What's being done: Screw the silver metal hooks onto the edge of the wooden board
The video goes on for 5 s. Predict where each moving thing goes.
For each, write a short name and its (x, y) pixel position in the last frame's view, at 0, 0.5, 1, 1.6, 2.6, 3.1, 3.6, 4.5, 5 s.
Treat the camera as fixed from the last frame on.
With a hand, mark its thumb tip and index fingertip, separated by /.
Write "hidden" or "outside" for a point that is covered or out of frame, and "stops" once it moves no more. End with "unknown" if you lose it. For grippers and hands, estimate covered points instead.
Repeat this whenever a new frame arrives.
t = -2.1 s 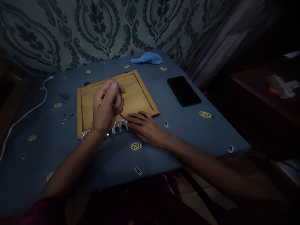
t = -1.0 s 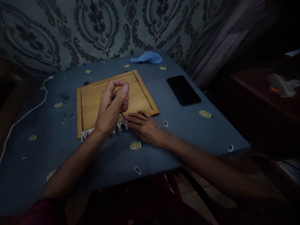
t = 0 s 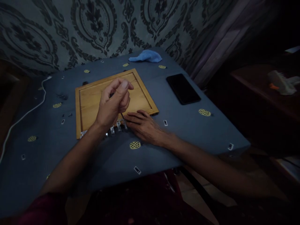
left hand: (134, 79)/(130, 91) (121, 70)/(122, 92) (121, 75)/(124, 93) (129, 81)/(129, 90) (126, 84)/(125, 92) (132, 90)/(132, 91) (123, 79)/(127, 88) (119, 79)/(120, 89) (120, 75)/(120, 86)

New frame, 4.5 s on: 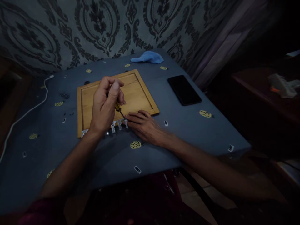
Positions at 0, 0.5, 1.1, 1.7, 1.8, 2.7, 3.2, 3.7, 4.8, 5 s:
left hand: (122, 78)/(123, 88) (124, 75)/(123, 85) (126, 76)/(126, 88) (134, 85)/(131, 85) (136, 85)/(133, 85) (135, 80)/(132, 90) (127, 79)/(127, 91) (129, 83)/(130, 94) (126, 78)/(127, 86) (128, 78)/(128, 88)

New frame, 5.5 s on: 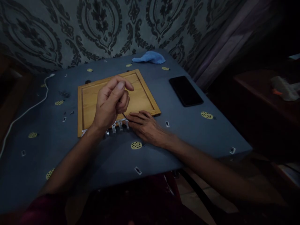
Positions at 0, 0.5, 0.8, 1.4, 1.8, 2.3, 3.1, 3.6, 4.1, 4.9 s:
left hand: (129, 79)/(130, 90) (129, 77)/(129, 88) (129, 77)/(130, 89) (138, 91)/(140, 94) (129, 86)/(130, 90) (131, 89)/(131, 92) (131, 72)/(130, 82) (141, 78)/(139, 96) (123, 74)/(129, 92) (130, 80)/(133, 92)

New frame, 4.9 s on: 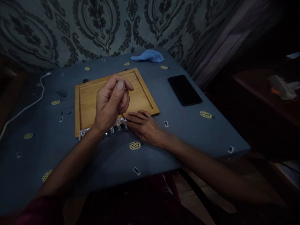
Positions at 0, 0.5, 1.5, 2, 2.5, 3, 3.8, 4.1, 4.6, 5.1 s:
yellow and black screwdriver: (120, 112) (121, 112) (123, 112) (122, 110) (123, 111) (116, 108) (120, 111) (123, 112) (124, 111) (115, 107)
left hand: (128, 78)/(131, 91) (143, 88)/(147, 99) (136, 77)/(135, 88) (128, 69)/(129, 84) (142, 80)/(139, 94) (119, 68)/(121, 81) (127, 78)/(128, 89) (141, 83)/(138, 91) (138, 93)/(140, 94) (123, 82)/(123, 87)

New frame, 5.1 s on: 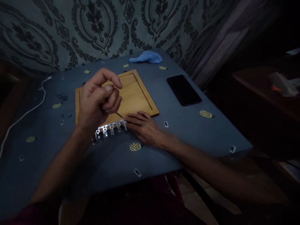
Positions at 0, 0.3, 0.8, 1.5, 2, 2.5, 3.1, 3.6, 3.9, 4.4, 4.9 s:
yellow and black screwdriver: (113, 110) (101, 112) (111, 111) (119, 114) (121, 113) (124, 114) (123, 113) (124, 114) (124, 114) (120, 113) (104, 109)
left hand: (120, 86)/(120, 90) (96, 88)/(96, 92) (113, 92)/(111, 97) (126, 96)/(125, 97) (129, 94)/(130, 93) (140, 94)/(142, 92) (139, 82)/(135, 89) (141, 93)/(142, 95) (137, 99)/(142, 98) (130, 95)/(132, 94) (105, 84)/(104, 86)

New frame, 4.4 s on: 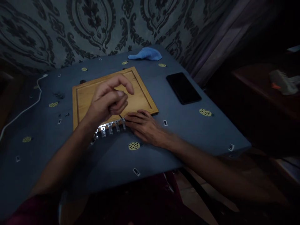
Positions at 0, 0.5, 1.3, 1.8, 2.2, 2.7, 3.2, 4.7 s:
yellow and black screwdriver: (118, 112) (102, 108) (99, 105) (98, 110) stops
small dark screw: (60, 115) (60, 115) (60, 115) (60, 115) (60, 115) (60, 115) (60, 115) (63, 122)
left hand: (128, 93)/(130, 92) (102, 81)/(100, 84) (89, 92)/(87, 91) (93, 97)/(92, 95) (95, 99)/(94, 98) (127, 128)/(126, 117) (127, 126)/(125, 118) (65, 115)/(62, 113)
right hand: (132, 128)/(122, 124) (131, 128)/(122, 125) (136, 121)/(127, 118) (133, 129)/(125, 127) (134, 131)/(125, 129) (133, 131)/(125, 129) (132, 130)/(125, 129) (136, 128)/(122, 127)

